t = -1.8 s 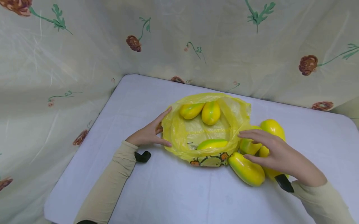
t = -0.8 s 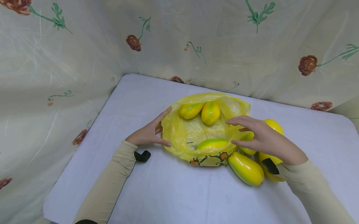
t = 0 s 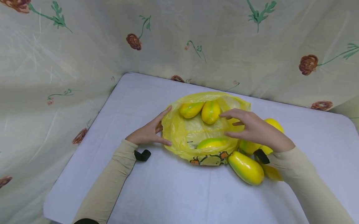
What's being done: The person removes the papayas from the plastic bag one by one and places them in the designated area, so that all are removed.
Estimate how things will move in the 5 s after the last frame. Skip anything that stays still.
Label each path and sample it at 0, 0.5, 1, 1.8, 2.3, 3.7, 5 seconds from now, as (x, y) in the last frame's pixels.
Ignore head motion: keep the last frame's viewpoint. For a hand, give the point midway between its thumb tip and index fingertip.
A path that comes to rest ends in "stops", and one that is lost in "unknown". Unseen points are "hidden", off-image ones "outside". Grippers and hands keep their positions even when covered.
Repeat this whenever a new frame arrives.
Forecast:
right hand: (223, 125) (221, 120) (217, 114) (211, 109) (209, 106) (207, 109) (211, 114)

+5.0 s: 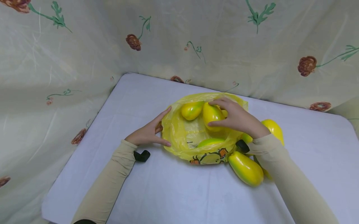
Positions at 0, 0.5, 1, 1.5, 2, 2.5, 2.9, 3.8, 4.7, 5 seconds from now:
yellow-green papaya: (213, 117) (217, 116) (222, 117) (227, 117) (234, 118) (242, 119) (248, 121) (258, 125) (272, 129) (276, 131)
right hand: (210, 114) (214, 114) (219, 115) (225, 116) (232, 116) (240, 117) (246, 119) (257, 123) (270, 125) (273, 127)

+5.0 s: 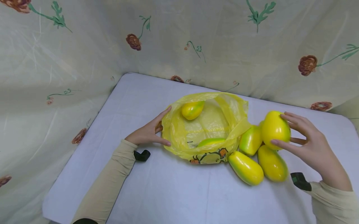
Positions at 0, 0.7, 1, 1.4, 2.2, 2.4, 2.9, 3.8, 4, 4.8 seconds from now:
yellow-green papaya: (276, 131) (284, 137) (287, 139) (290, 141) (293, 145) (295, 147) (297, 151) (293, 153) stops
right hand: (274, 126) (281, 131) (284, 132) (286, 134) (290, 138) (292, 139) (295, 142) (289, 144) (289, 144) (293, 143)

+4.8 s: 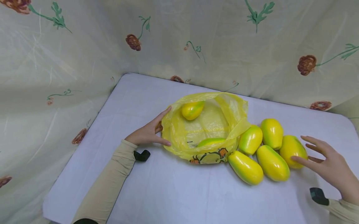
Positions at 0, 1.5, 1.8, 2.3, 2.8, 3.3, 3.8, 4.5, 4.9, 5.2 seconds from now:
right hand: (293, 143) (281, 135) (275, 134) (268, 136) (263, 133) (258, 133) (254, 132) (248, 131) (245, 130) (242, 129)

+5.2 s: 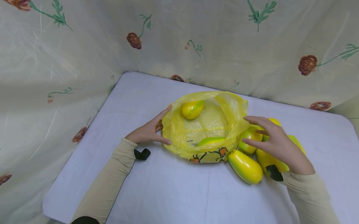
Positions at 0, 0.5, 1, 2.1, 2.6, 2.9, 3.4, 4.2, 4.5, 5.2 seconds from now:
right hand: (242, 129) (240, 127) (235, 122) (222, 117) (217, 114) (213, 113) (209, 111) (204, 107) (201, 105) (197, 105)

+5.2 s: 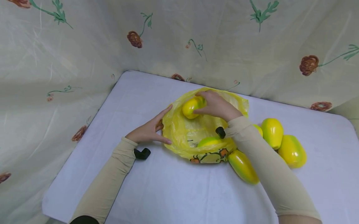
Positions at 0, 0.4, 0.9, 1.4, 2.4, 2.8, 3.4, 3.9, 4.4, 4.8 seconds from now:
yellow-green papaya: (194, 108) (193, 108) (192, 110) (193, 111) (195, 114) (197, 116) (198, 118) (198, 117) stops
right hand: (198, 104) (195, 105) (193, 107) (191, 109) (193, 112) (195, 113) (197, 115) stops

